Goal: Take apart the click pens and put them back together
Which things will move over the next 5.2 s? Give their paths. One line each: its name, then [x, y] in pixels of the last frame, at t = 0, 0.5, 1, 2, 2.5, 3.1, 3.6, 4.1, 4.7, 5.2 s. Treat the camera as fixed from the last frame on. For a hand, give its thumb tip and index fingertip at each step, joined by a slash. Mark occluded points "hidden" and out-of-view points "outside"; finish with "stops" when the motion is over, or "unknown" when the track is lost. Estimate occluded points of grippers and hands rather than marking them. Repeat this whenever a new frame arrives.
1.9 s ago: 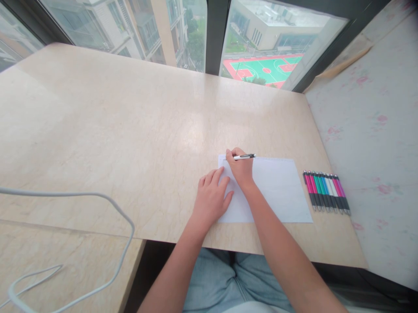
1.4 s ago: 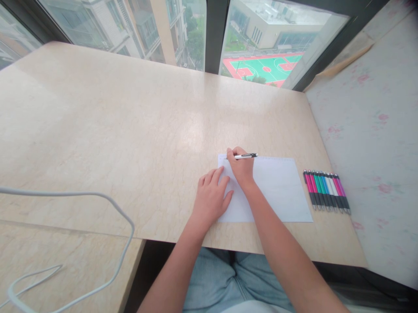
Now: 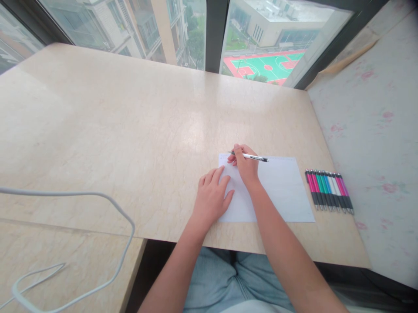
white click pen with black grip: [250, 156] [243, 157] [242, 157] [241, 157] [242, 158] [243, 157] [242, 157] stops
right hand: [236, 145]/[232, 153] [228, 148]/[232, 160] stops

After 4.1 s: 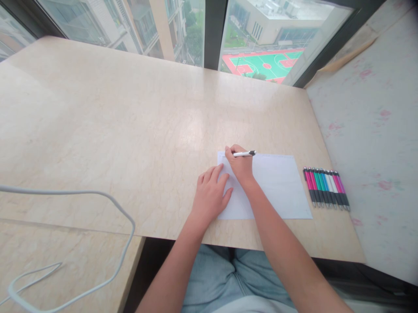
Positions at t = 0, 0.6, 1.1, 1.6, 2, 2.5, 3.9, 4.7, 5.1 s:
white click pen with black grip: [242, 154] [241, 149] [241, 151] [269, 164] [297, 189] [298, 195] [292, 184] [312, 185] [310, 184]
left hand: [230, 189]/[230, 179] [230, 189]/[230, 179] [230, 189]/[229, 179] [230, 189]/[229, 178] [226, 183]/[228, 175] [269, 203]/[269, 201] [254, 198]/[256, 196] [228, 191]/[230, 188] [228, 191]/[230, 188]
right hand: [227, 147]/[231, 159] [228, 143]/[232, 157] [227, 145]/[232, 158] [256, 150]/[250, 161] [288, 175]/[280, 189] [290, 181]/[280, 196] [288, 178]/[292, 161] [309, 175]/[311, 159] [307, 175]/[309, 157]

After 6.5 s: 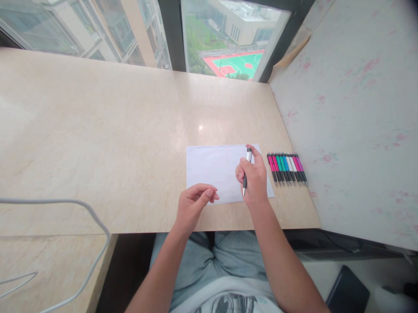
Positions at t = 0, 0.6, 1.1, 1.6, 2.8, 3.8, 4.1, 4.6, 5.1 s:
white click pen with black grip: [248, 168] [245, 167] [211, 146] [204, 146] [224, 149] [257, 179] [257, 176] [270, 165] [264, 166]
left hand: [212, 190]/[215, 193] [193, 178]/[195, 171] [196, 180]/[196, 172] [196, 180]/[197, 172] [196, 181]/[197, 173] [194, 177]/[195, 171] stops
right hand: [241, 159]/[247, 146] [238, 155]/[230, 155] [195, 139]/[198, 151] [190, 141]/[197, 151] [213, 143]/[215, 139] [256, 172]/[259, 159] [260, 171]/[257, 159] [269, 166]/[270, 167] [266, 169]/[266, 173]

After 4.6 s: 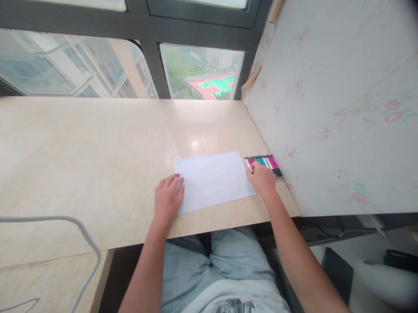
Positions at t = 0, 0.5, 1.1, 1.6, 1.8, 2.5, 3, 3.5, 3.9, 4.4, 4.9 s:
white click pen with black grip: [250, 168] [245, 169] [238, 172] [249, 168] stops
right hand: [250, 169]/[251, 169] [247, 171]/[248, 175] [243, 178]/[244, 179] [251, 170]/[253, 173] [252, 172]/[253, 174] [229, 190]/[228, 180] [228, 192]/[228, 180] [236, 193]/[233, 189] [218, 204]/[221, 218] stops

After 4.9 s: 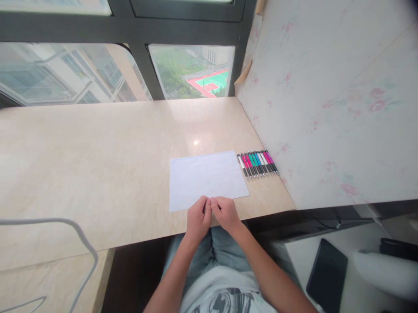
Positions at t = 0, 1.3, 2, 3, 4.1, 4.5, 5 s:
white click pen with black grip: [243, 167] [243, 167] [250, 164] [253, 159] [163, 189] [142, 190] [144, 189]
bunch of colorful click pens: [259, 163] [258, 163] [260, 160] [259, 157] [173, 182] [157, 182] [166, 177]
left hand: [211, 202]/[211, 211] [212, 205]/[217, 208] [212, 206]/[216, 209] [214, 206]/[218, 209] [178, 186]/[181, 182] [158, 184]/[161, 181] [142, 185]/[143, 173]
right hand: [213, 199]/[215, 213] [249, 164]/[270, 156] [251, 166]/[266, 158] [255, 163]/[262, 161] [183, 184]/[179, 184] [158, 184]/[158, 180] [174, 184]/[175, 185]

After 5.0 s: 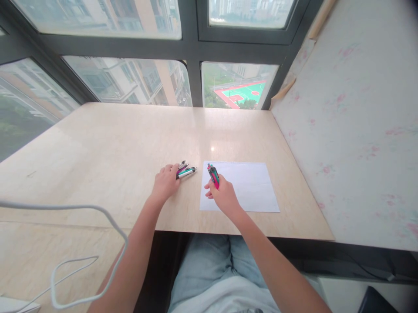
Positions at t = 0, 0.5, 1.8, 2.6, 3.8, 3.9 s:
bunch of colorful click pens: [199, 174] [194, 175] [181, 171] stops
left hand: [178, 177]/[179, 166] [185, 178]/[184, 172] [172, 165]/[164, 160] [201, 197]/[202, 194] [213, 202]/[215, 191] [213, 202]/[215, 191]
right hand: [209, 182]/[209, 182] [205, 185]/[205, 182] [289, 201]/[294, 191] [279, 189]/[275, 187] [271, 184]/[267, 177] [272, 185]/[267, 177]

